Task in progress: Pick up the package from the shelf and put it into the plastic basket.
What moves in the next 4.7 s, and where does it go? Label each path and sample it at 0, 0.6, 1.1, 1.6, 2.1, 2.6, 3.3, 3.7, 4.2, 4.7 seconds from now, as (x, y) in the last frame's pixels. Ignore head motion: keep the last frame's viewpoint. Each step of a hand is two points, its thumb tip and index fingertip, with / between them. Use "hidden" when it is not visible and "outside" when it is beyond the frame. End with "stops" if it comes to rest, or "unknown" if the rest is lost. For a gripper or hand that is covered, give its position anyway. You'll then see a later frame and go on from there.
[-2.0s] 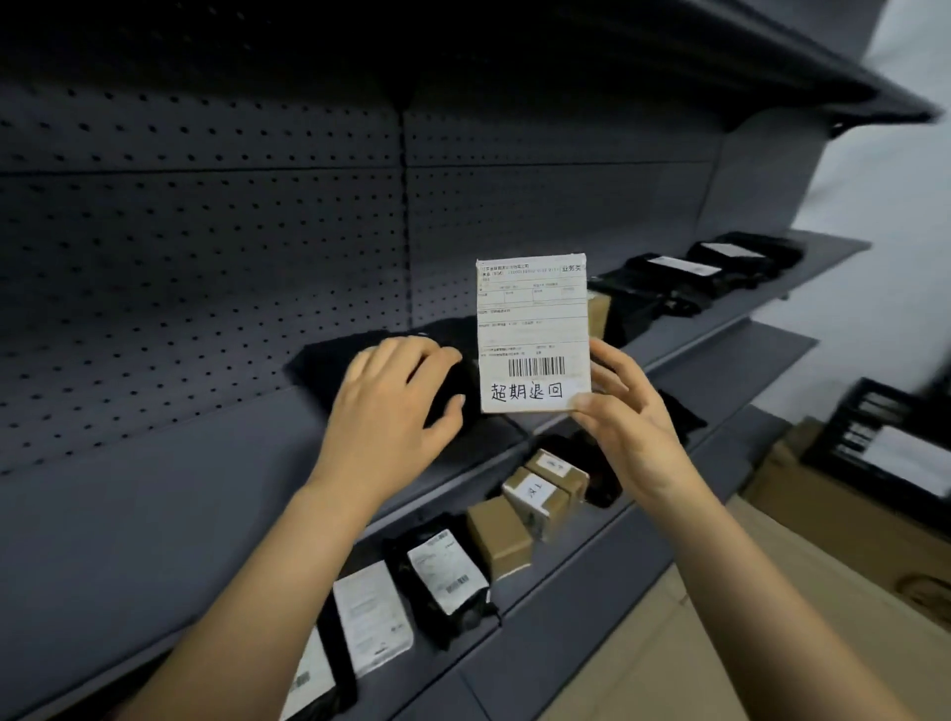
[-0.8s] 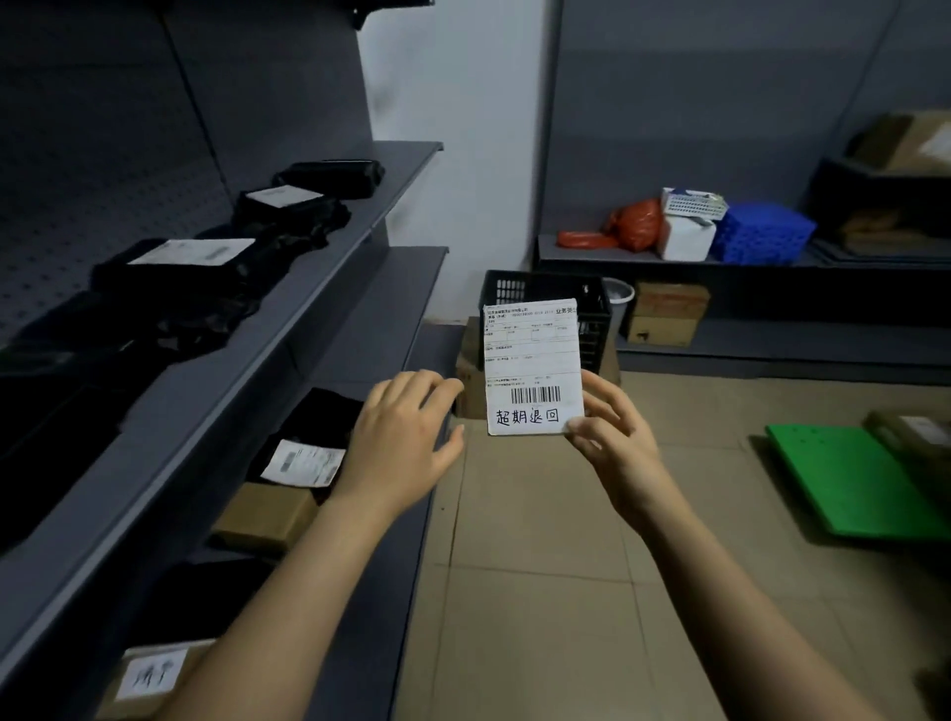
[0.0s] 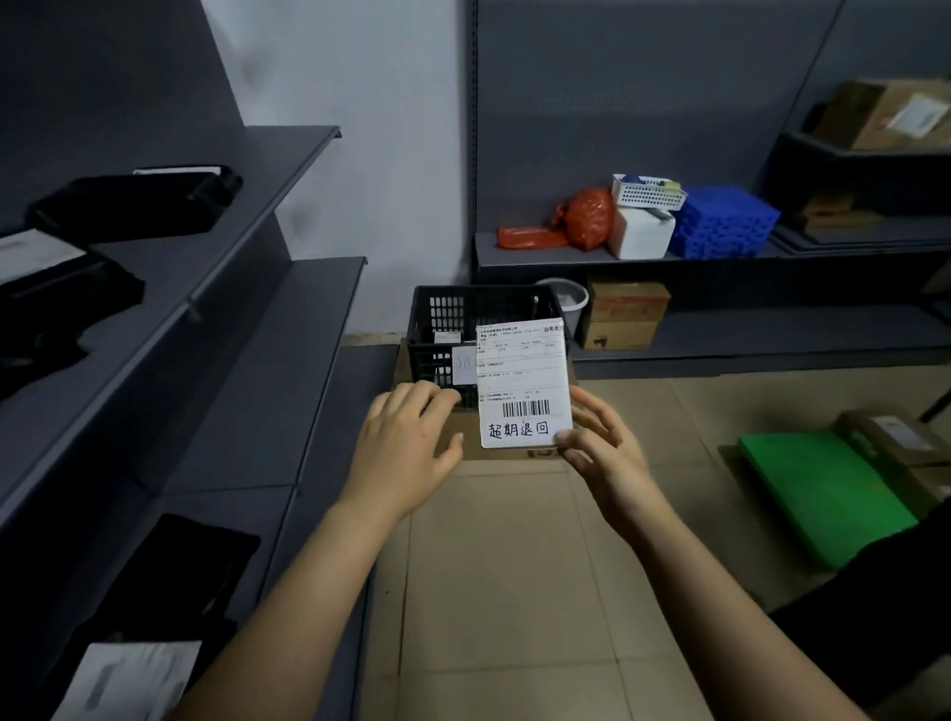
small box with white label face: (523, 384) (488, 261) (484, 213) (505, 233) (499, 307) (504, 363) (507, 376) (507, 372) (505, 351) (505, 351)
left hand: (453, 439)/(452, 404) (444, 296)/(443, 274) (447, 236)/(448, 220) (477, 244)/(476, 234) (485, 303)/(484, 305) (495, 363)/(489, 361) (499, 373)/(499, 372) (496, 371)/(494, 371) (484, 311)/(486, 304) (445, 257)/(438, 252)
right hand: (553, 444)/(558, 392) (512, 293)/(514, 272) (498, 236)/(505, 225) (516, 247)/(520, 243) (511, 313)/(512, 313) (507, 373)/(511, 378) (510, 385)/(513, 389) (515, 374)/(520, 376) (508, 306)/(507, 305) (468, 252)/(460, 247)

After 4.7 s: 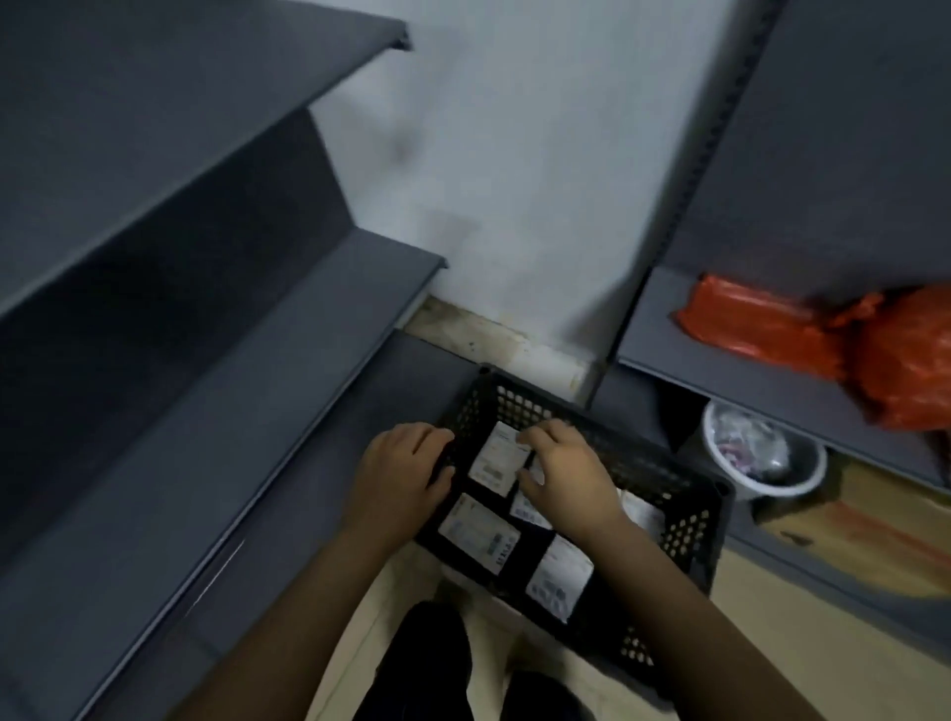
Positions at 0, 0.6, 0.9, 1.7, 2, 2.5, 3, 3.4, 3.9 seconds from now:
left hand: (448, 470)/(445, 443) outside unknown
right hand: (517, 464)/(516, 429) outside unknown

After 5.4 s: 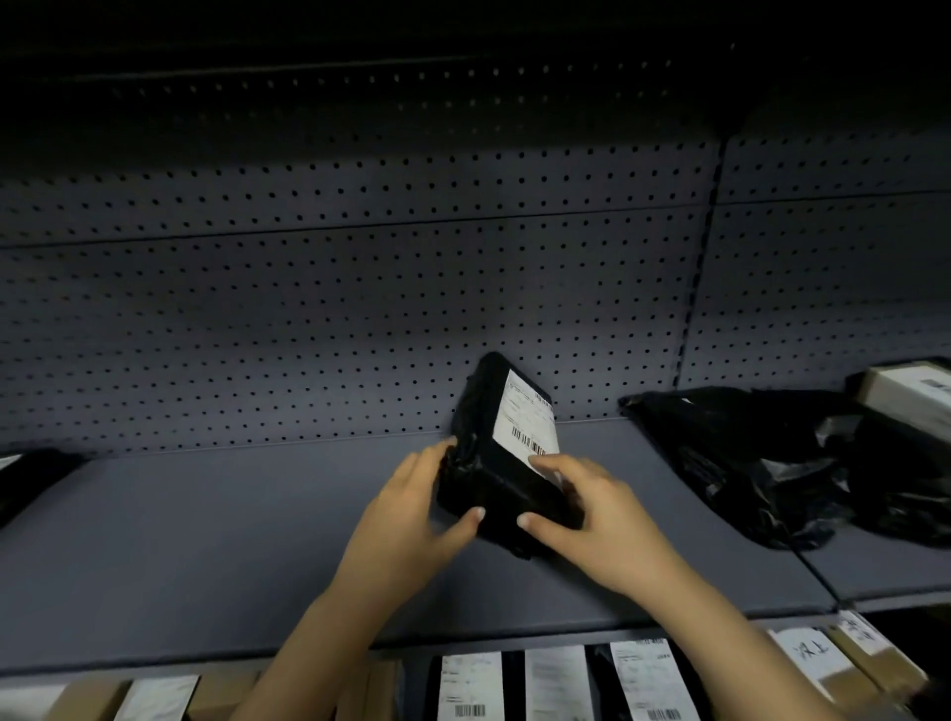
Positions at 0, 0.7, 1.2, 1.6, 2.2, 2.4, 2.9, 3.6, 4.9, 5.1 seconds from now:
large black plastic-wrapped package: (505, 452) (491, 466) (499, 396) (568, 308) (644, 305) (657, 309) (605, 390) (578, 474) stops
crinkled black plastic-wrapped package: (750, 461) (750, 461) (750, 461) (750, 461) (750, 461) (750, 461) (750, 461) (750, 461) (760, 481) (759, 485)
left hand: (482, 508)/(464, 442) (465, 495)/(447, 452) (489, 492)/(453, 419) (538, 458)/(489, 365) (638, 452)/(574, 357) (658, 460)/(592, 365) (612, 478)/(568, 404) (574, 485)/(548, 440) (772, 511)/(730, 468) (772, 522)/(728, 471)
right hand: (521, 518)/(527, 456) (516, 487)/(515, 468) (541, 478)/(553, 405) (601, 449)/(634, 357) (693, 446)/(730, 348) (714, 449)/(747, 353) (663, 476)/(670, 394) (640, 482)/(630, 447) (816, 506)/(806, 459) (814, 518)/(806, 502)

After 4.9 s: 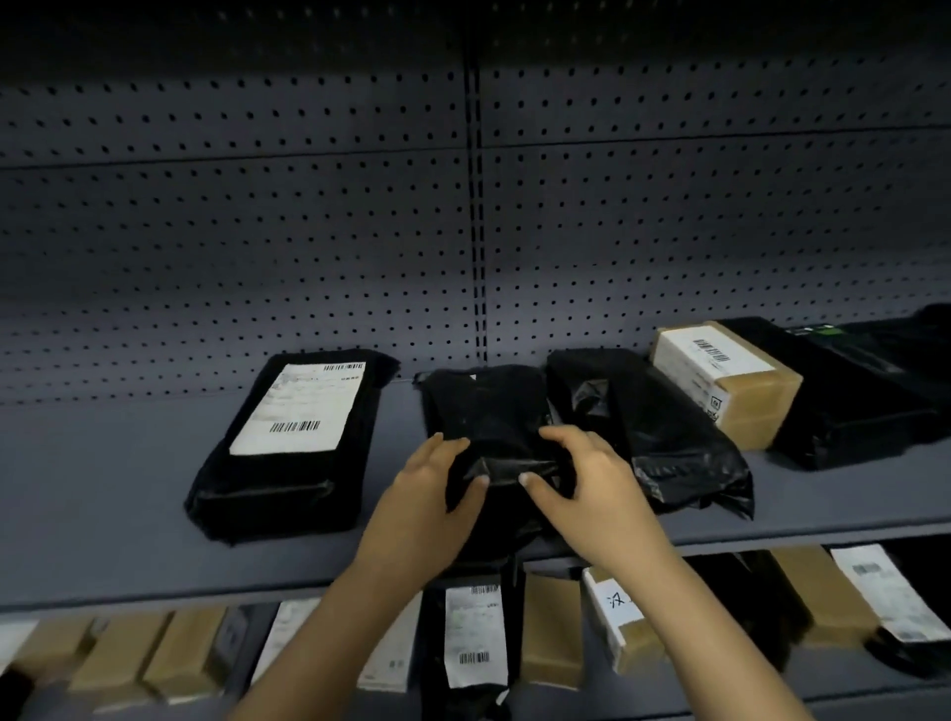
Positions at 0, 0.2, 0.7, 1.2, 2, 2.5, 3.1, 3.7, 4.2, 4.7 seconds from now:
crinkled black plastic-wrapped package: (493, 443) (494, 447) (520, 417) (457, 435) (475, 447) (479, 353) (476, 260) (463, 337) (448, 431) (450, 435)
left hand: (485, 473)/(468, 430) (482, 484)/(464, 433) (518, 434)/(507, 387) (457, 419)/(450, 416) (458, 475)/(431, 419) (462, 428)/(414, 342) (449, 375)/(398, 280) (429, 375)/(400, 306) (424, 441)/(415, 402) (455, 409)/(456, 381)
right hand: (523, 468)/(537, 420) (521, 480)/(535, 463) (547, 437)/(562, 370) (502, 424)/(492, 405) (508, 456)/(510, 414) (519, 419)/(538, 335) (519, 368)/(555, 263) (496, 398)/(522, 301) (473, 450)/(475, 390) (516, 418)/(516, 365)

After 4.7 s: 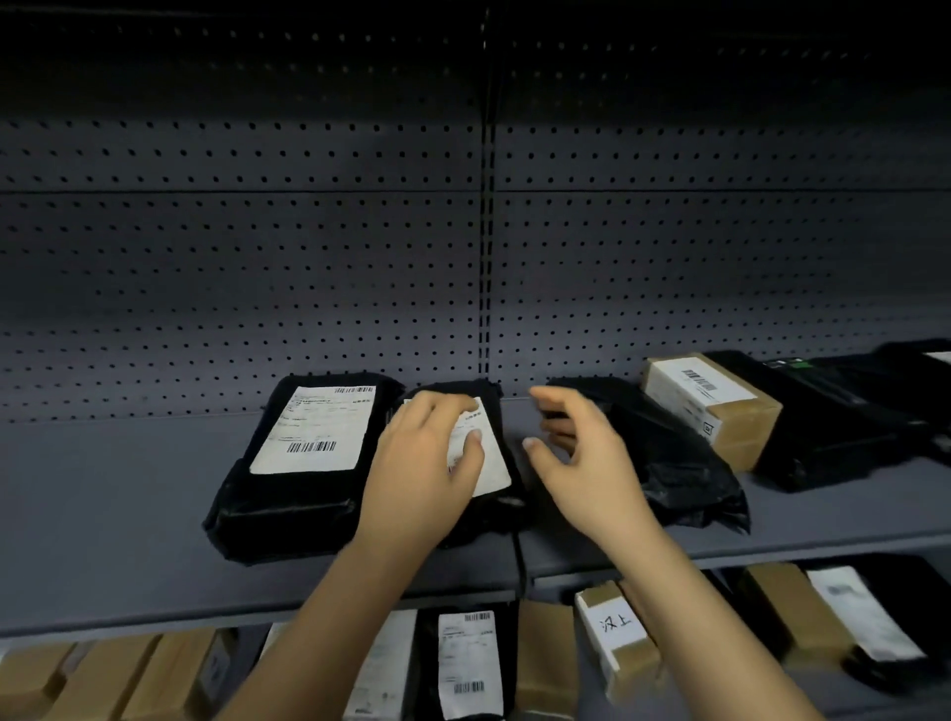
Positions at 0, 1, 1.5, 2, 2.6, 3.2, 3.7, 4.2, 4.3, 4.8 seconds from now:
black plastic-wrapped package: (661, 453) (646, 445) (652, 437) (675, 426) (577, 439) (619, 454) (617, 402) (645, 302) (643, 300) (620, 328)
left hand: (473, 431)/(472, 405) (659, 465)/(639, 413) (639, 493)/(611, 451) (697, 431)/(672, 377) (585, 474)/(546, 429) (618, 475)/(583, 445) (615, 477)/(575, 403) (631, 425)/(596, 333) (630, 425)/(593, 332) (613, 425)/(574, 337)
right hand: (528, 441)/(528, 391) (679, 478)/(704, 444) (685, 483)/(691, 433) (682, 451)/(703, 391) (609, 468)/(600, 434) (655, 465)/(665, 432) (657, 461)/(667, 405) (685, 418)/(716, 340) (685, 417)/(715, 339) (662, 416)/(683, 343)

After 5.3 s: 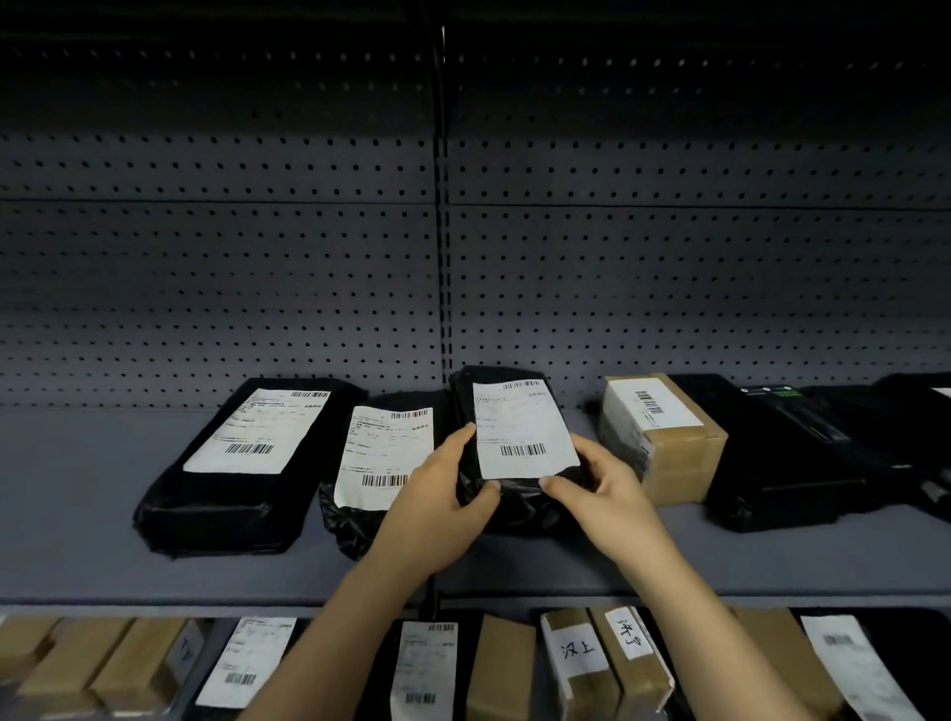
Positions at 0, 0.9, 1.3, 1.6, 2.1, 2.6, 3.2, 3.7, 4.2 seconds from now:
brown cardboard box with labels: (663, 436) (663, 436) (658, 435) (652, 433) (631, 433) (633, 442) (644, 357) (659, 360) (680, 319)
left hand: (499, 480)/(487, 416) (562, 458)/(564, 422) (650, 455)/(643, 411) (673, 460)/(640, 399) (681, 454)/(657, 403) (656, 466)/(619, 415) (660, 437)/(636, 370) (675, 443)/(644, 380) (597, 387)/(592, 349)
right hand: (541, 480)/(545, 431) (647, 481)/(663, 442) (705, 473)/(718, 420) (686, 465)/(679, 397) (683, 465)/(679, 406) (692, 466)/(689, 419) (742, 414)/(719, 381) (752, 423)/(724, 378) (744, 389)/(746, 343)

